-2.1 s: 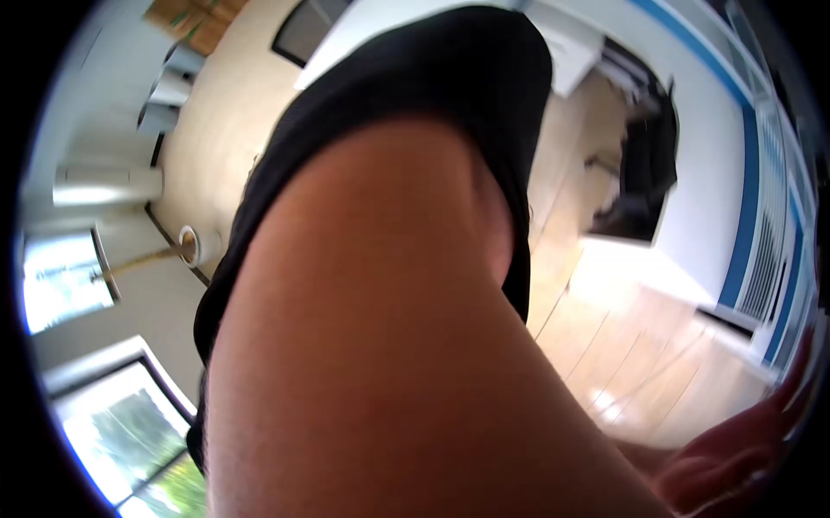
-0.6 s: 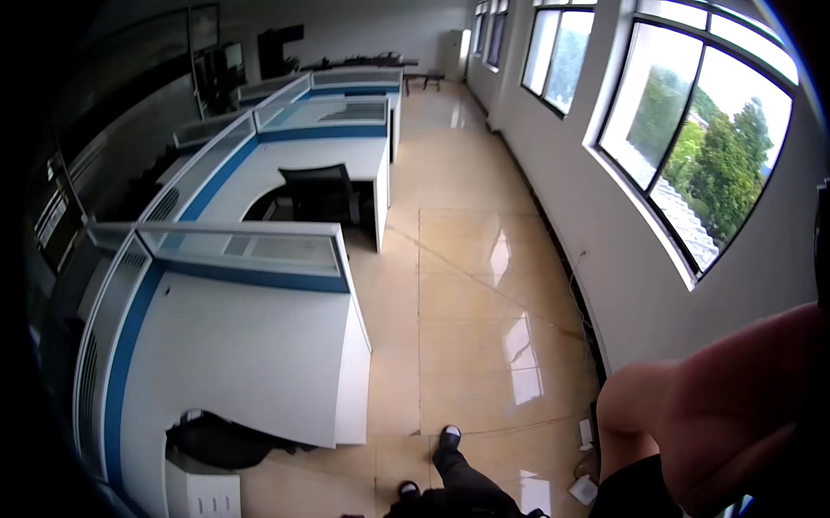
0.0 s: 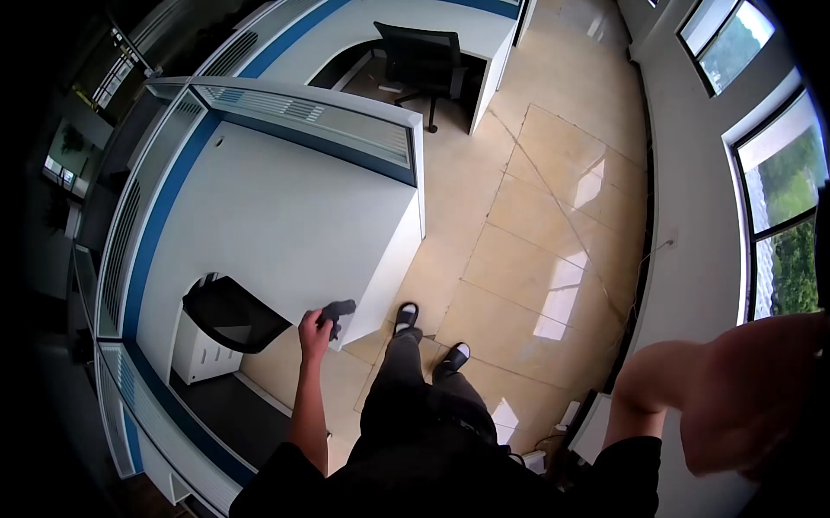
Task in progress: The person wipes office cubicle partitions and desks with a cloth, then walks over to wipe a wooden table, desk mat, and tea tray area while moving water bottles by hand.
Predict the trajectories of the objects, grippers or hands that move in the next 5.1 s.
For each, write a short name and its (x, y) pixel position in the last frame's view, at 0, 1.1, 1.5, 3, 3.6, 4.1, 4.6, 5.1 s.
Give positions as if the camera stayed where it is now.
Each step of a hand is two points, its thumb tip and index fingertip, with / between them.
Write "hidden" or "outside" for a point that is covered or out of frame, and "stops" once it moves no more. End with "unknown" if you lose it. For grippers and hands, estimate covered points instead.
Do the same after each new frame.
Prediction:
dark gray cleaning cloth: (336, 315) (403, 193) (384, 229) (379, 227) (392, 199) (394, 196) (399, 195) (382, 205)
left hand: (329, 321)/(326, 313) (405, 193)/(401, 186) (385, 232)/(383, 228) (377, 224)/(368, 215) (392, 196)/(380, 194) (396, 192)/(383, 191) (401, 191)/(392, 191) (381, 201)/(372, 201)
right hand: (749, 342)/(793, 313) (407, 414)/(407, 412) (425, 381)/(424, 380) (410, 402)/(406, 399) (410, 406)/(407, 403) (409, 403)/(405, 400) (414, 405)/(409, 402) (428, 380)/(424, 379)

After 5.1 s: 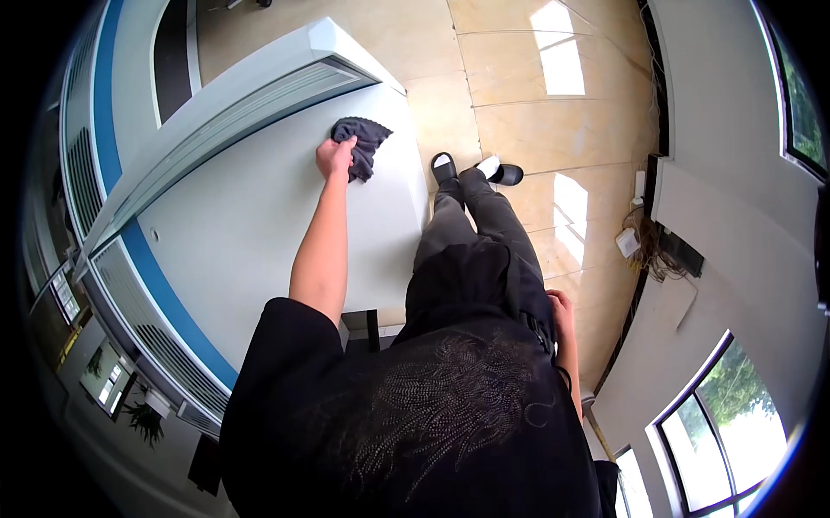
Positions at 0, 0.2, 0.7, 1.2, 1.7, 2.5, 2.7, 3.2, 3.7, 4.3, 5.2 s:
dark gray cleaning cloth: (361, 142) (371, 117) (368, 112) (368, 114) (329, 193) (163, 165) (192, 55) (229, 16) (124, 119) (116, 152) (82, 216)
left hand: (355, 138)/(346, 149) (368, 110)/(358, 122) (362, 107)/(355, 119) (364, 105)/(356, 119) (323, 188)/(306, 192) (168, 177)/(153, 172) (246, 32)/(236, 25) outside (132, 106)/(107, 131) (102, 155)/(106, 181) (76, 217)/(78, 233)
right hand: (550, 297)/(544, 294) (548, 300)/(542, 297) (543, 307)/(537, 302) (538, 314)/(534, 310) (547, 295)/(541, 293) (570, 198)/(564, 201) (579, 165)/(576, 167) (575, 32)/(571, 39) outside outside outside

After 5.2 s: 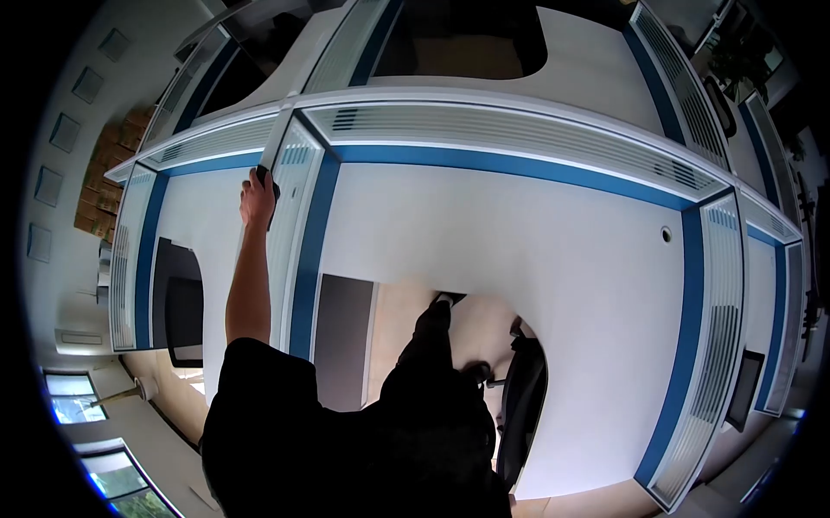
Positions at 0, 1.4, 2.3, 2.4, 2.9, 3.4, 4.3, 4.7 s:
dark gray cleaning cloth: (266, 189) (573, 108) (557, 120) (558, 119) (615, 137) (702, 178) (681, 226) (681, 225)
left hand: (268, 175)/(254, 169) (611, 115)/(610, 103) (563, 121)/(569, 97) (561, 121)/(567, 96) (624, 141)/(629, 116) (714, 181)/(718, 166) (674, 233)/(681, 229) (686, 241)/(686, 227)
right hand: (507, 473)/(507, 473) (510, 381)/(536, 376) (516, 387)/(541, 382) (519, 382)/(541, 382) (594, 341)/(605, 357) (631, 336)/(637, 355) unknown

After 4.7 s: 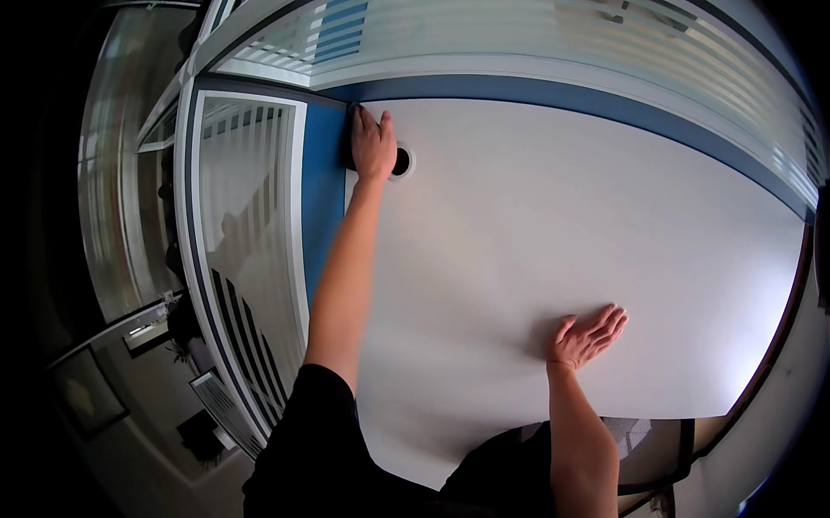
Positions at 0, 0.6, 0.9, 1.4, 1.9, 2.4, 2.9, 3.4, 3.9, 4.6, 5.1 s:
dark gray cleaning cloth: (359, 136) (377, 135) (396, 143) (580, 214) (461, 198) (630, 247) (631, 275) (694, 328) (725, 419) (691, 426) (718, 416)
left hand: (391, 117)/(366, 109) (406, 143)/(383, 121) (438, 123)/(414, 104) (622, 246)/(631, 213) (470, 212)/(469, 180) (656, 279)/(667, 262) (653, 283)/(655, 250) (711, 320)/(710, 298) (715, 427)/(730, 417) (705, 418)/(712, 407) (726, 410)/(729, 398)
right hand: (579, 315)/(617, 305) (577, 317)/(617, 305) (578, 318)/(618, 307) (575, 320)/(615, 308) (577, 319)/(617, 309) (575, 318)/(616, 309) (584, 327)/(615, 311) (647, 422)/(643, 406) (686, 514)/(683, 512) outside (671, 515)/(670, 512)

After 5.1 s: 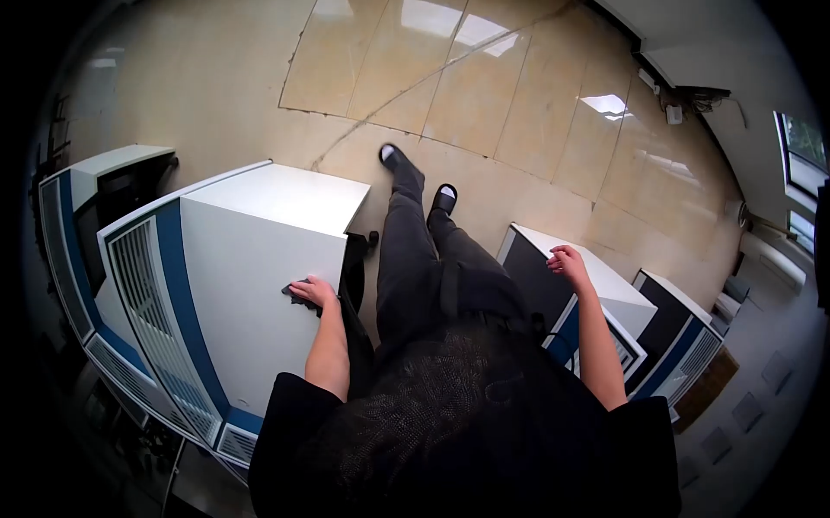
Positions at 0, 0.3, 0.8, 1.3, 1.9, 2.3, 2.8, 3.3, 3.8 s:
dark gray cleaning cloth: (303, 297) (296, 286) (264, 227) (184, 113) (152, 129) (110, 131) (80, 142) (52, 178) (52, 186)
left hand: (308, 275)/(291, 283) (291, 266)/(285, 280) (256, 220)/(253, 226) (174, 130)/(168, 128) (146, 131)/(148, 129) (106, 133)/(107, 135) (76, 158)/(78, 155) (50, 183)/(52, 186) (50, 184)/(52, 189)
right hand: (557, 250)/(551, 250) (512, 211)/(510, 213) (416, 34)/(416, 43) outside (171, 29)/(188, 28) (148, 41)/(152, 42) (112, 51)/(115, 52) (88, 86)/(91, 86) (72, 107)/(74, 108)

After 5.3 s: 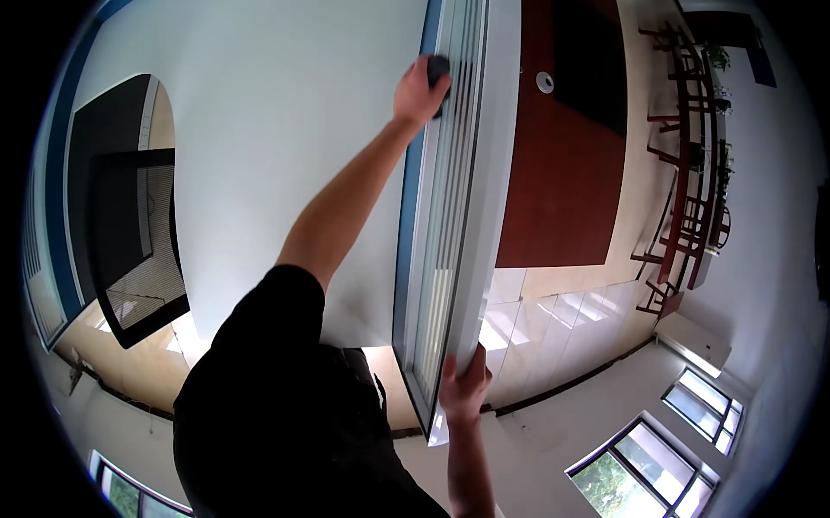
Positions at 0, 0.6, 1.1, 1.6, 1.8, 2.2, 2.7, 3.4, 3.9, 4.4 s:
dark gray cleaning cloth: (437, 80) outside outside hidden hidden hidden (410, 275) hidden hidden hidden
left hand: (446, 77)/(434, 62) outside outside outside outside (443, 61)/(437, 49) (435, 269)/(427, 255) (447, 368)/(436, 359) (475, 368)/(464, 367) unknown
right hand: (448, 353)/(465, 340) (458, 357)/(478, 335) (460, 352)/(479, 341) (463, 361)/(478, 352) (463, 364)/(479, 352) (464, 381)/(477, 369) (476, 413)/(477, 387) (620, 508)/(616, 508) (672, 512)/(679, 515) unknown

